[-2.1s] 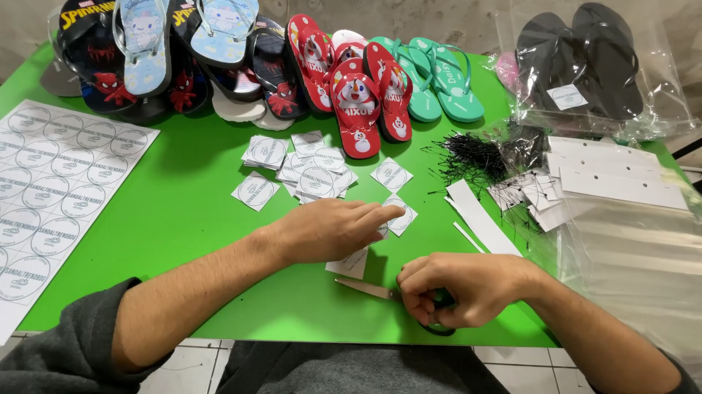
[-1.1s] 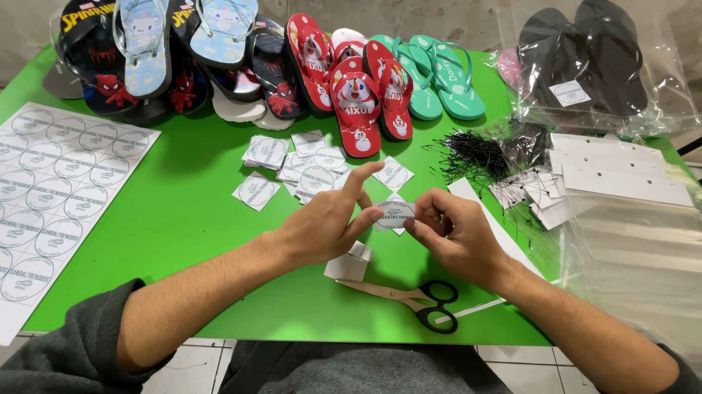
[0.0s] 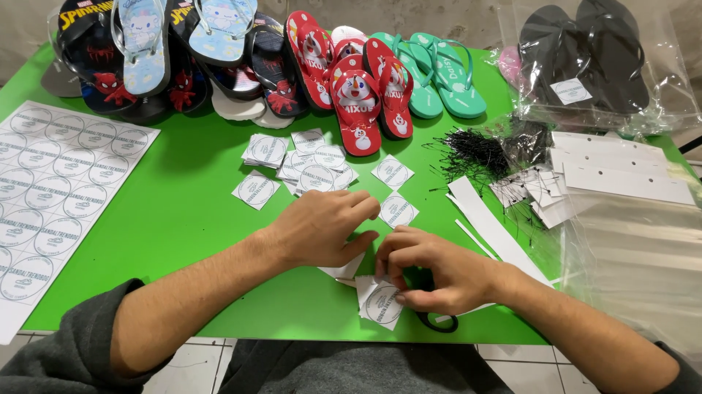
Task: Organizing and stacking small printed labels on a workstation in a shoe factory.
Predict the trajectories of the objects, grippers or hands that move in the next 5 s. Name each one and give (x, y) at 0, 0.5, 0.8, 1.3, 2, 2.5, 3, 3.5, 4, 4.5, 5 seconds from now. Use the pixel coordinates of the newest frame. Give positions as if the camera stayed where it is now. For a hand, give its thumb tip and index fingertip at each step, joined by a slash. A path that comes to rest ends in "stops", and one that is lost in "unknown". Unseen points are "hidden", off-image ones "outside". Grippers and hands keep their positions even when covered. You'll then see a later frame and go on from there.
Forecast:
small stack of printed labels: (382, 303) (366, 297) (365, 288) (371, 280) (379, 277) (379, 276) (379, 278) (379, 275) (380, 266) (386, 238) (390, 224)
few square printed labels: (343, 267) (342, 265) (344, 255) (352, 244) (363, 245) (362, 246) (360, 248) (365, 238) (373, 239) (367, 233) (362, 227)
left hand: (372, 234)/(371, 217) (369, 261)/(356, 227) (354, 259)/(347, 226) (359, 243)/(349, 223) (365, 259)/(369, 231) (364, 273)/(369, 241) (365, 274)/(365, 241) (372, 261)/(386, 220) (367, 241)/(374, 207) (358, 217)/(372, 221) (358, 233)/(367, 219)
right hand: (394, 299)/(406, 290) (379, 293)/(389, 280) (379, 281)/(386, 272) (383, 277)/(388, 261) (382, 266)/(387, 265) (386, 267)/(391, 267) (385, 269)/(389, 269) (390, 265)/(389, 262) (391, 256)/(395, 255) (401, 234)/(398, 236) (408, 219)/(413, 215)

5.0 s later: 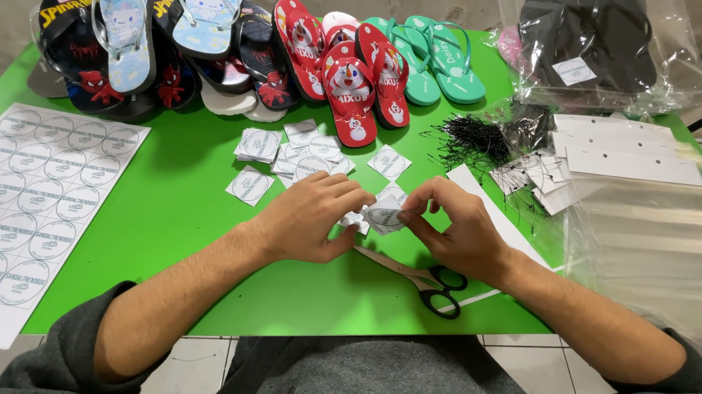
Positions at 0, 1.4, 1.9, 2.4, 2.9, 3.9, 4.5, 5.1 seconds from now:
small stack of printed labels: (385, 216) (395, 215) (391, 208) (383, 229) (384, 230) (379, 226) (390, 228) (385, 213)
few square printed labels: (354, 221) (361, 238) (361, 227) (354, 219) (355, 221) hidden hidden hidden
left hand: (353, 226)/(362, 211) (333, 241)/(354, 233) (353, 238)/(355, 206) (361, 235)/(368, 192) (362, 234)/(371, 193) (363, 233)/(372, 203) (375, 237)/(386, 202) (368, 215)/(370, 208)
right hand: (404, 211)/(408, 206) (405, 215)/(407, 193) (400, 223)/(402, 189) (397, 229)/(395, 191) (399, 232)/(387, 209) (386, 238)/(379, 203) (385, 237)/(384, 213) (387, 219)/(382, 208)

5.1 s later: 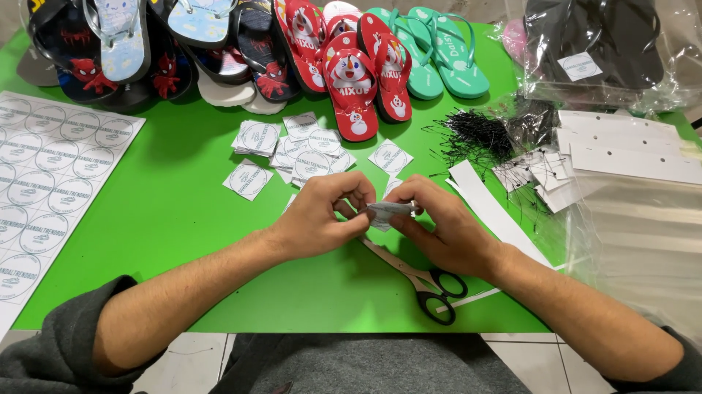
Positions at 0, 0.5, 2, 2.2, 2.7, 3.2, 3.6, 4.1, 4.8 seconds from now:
small stack of printed labels: (388, 210) (357, 187) (332, 173) (330, 174) (332, 177) (349, 190) (375, 217) (384, 228) (377, 230)
square printed label: (394, 190) (399, 197) (391, 215) (388, 212) (395, 211) (398, 222) (394, 224) hidden hidden
left hand: (371, 213)/(372, 205) (345, 190)/(350, 186) (333, 174)/(362, 153) (334, 165)/(358, 151) (322, 136)/(364, 162) (341, 154)/(381, 179) (377, 183)/(422, 195) (379, 189)/(415, 207) (368, 180)/(409, 206)
right hand: (390, 216)/(385, 205) (396, 211)/(390, 183) (384, 224)/(377, 194) (387, 220)/(383, 172) (390, 218)/(390, 166) (392, 228)/(401, 180) (387, 222)/(397, 192) (369, 259)/(377, 182) (370, 259)/(366, 192)

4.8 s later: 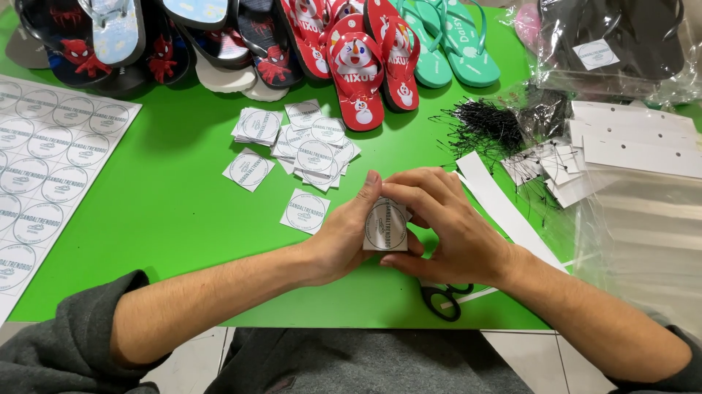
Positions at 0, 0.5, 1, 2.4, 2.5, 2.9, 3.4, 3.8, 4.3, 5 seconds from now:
small stack of printed labels: (386, 225) (381, 222) (383, 229) (386, 245) (385, 250) (396, 234) (395, 220) (400, 216) (397, 214) (397, 210)
left hand: (377, 172)/(418, 200) (382, 184)/(412, 196) (377, 188)/(421, 207) (382, 193)/(430, 223) (384, 193)/(430, 219) (400, 196)/(429, 224) (387, 189)/(420, 197) (395, 187)/(428, 212) (410, 206)/(428, 224) (411, 216)/(431, 223)
right hand: (379, 255)/(376, 186) (380, 247)/(379, 182) (379, 248)/(375, 197) (396, 235)/(383, 215) (393, 233)/(388, 227) (410, 221)/(408, 217) (385, 237)/(389, 180) (384, 235)/(393, 182) (389, 233)/(391, 183) (410, 206)/(403, 191)

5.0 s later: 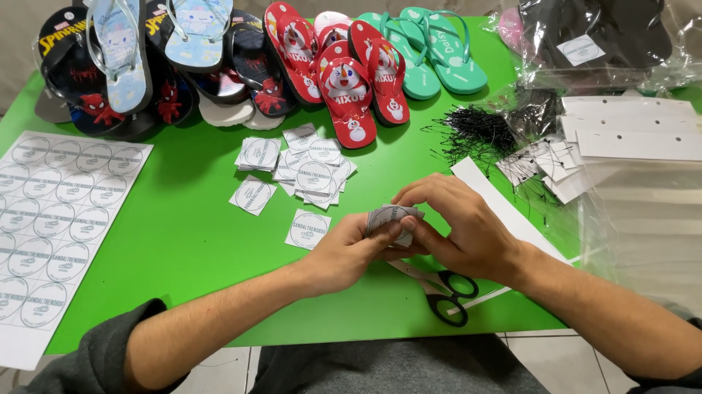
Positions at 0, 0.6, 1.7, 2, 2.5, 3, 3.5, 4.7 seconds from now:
small stack of printed labels: (393, 222) (412, 199) (388, 236) (388, 242) (392, 243) (400, 214) (406, 200) (400, 212)
loose pile of printed labels: (314, 170) (314, 170) (334, 172) (344, 177) (360, 184) (362, 197) (370, 197) (398, 217)
left hand: (407, 227)/(428, 232) (357, 181)/(368, 179) (341, 194)/(323, 132) (347, 196)/(348, 165) (353, 206)/(360, 171) (358, 215)/(353, 182) (365, 218)/(362, 163) (391, 250)/(397, 193)
right hand: (404, 218)/(396, 204) (432, 189)/(429, 193) (405, 224)/(406, 225) (401, 229)/(404, 231) (404, 231)/(407, 235) (417, 204)/(419, 206) (421, 192)/(426, 189) (407, 215)/(405, 179)

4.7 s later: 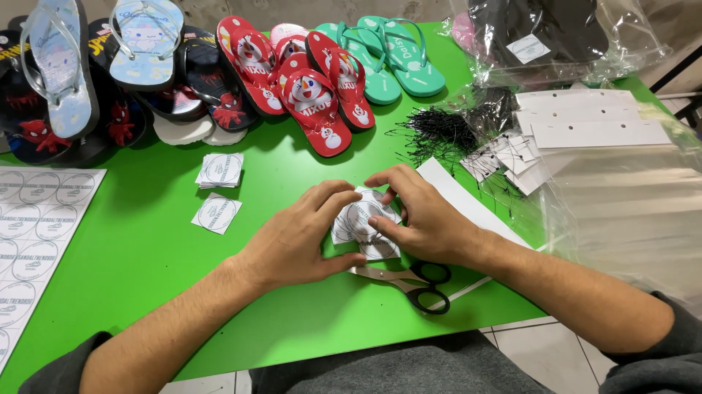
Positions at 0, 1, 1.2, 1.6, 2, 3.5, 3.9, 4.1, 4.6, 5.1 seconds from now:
loose pile of printed labels: (363, 222) (347, 209) (344, 207) (341, 206) (339, 209) (343, 218) (342, 220) (344, 216) (349, 218) (352, 221)
square printed label: hidden (282, 243) (304, 243) (307, 237) (314, 231) hidden hidden hidden hidden hidden
square printed label: (216, 213) hidden hidden (285, 214) (302, 217) hidden hidden hidden hidden hidden
left hand: (359, 256)/(361, 198) (301, 228)/(257, 230) (314, 227)/(292, 222) (316, 237)/(266, 215) (318, 221)/(302, 206) (339, 237)/(343, 181) (313, 236)/(318, 195) (325, 229)/(325, 188) (320, 224)/(327, 195) (350, 246)/(345, 189)
right hand: (372, 219)/(368, 183) (365, 238)/(358, 195) (365, 233)/(358, 196) (367, 227)/(361, 194) (367, 225)/(358, 196) (364, 236)/(356, 192) (365, 233)/(355, 195) (367, 232)/(356, 195) (367, 234)/(354, 198) (364, 243)/(355, 201)

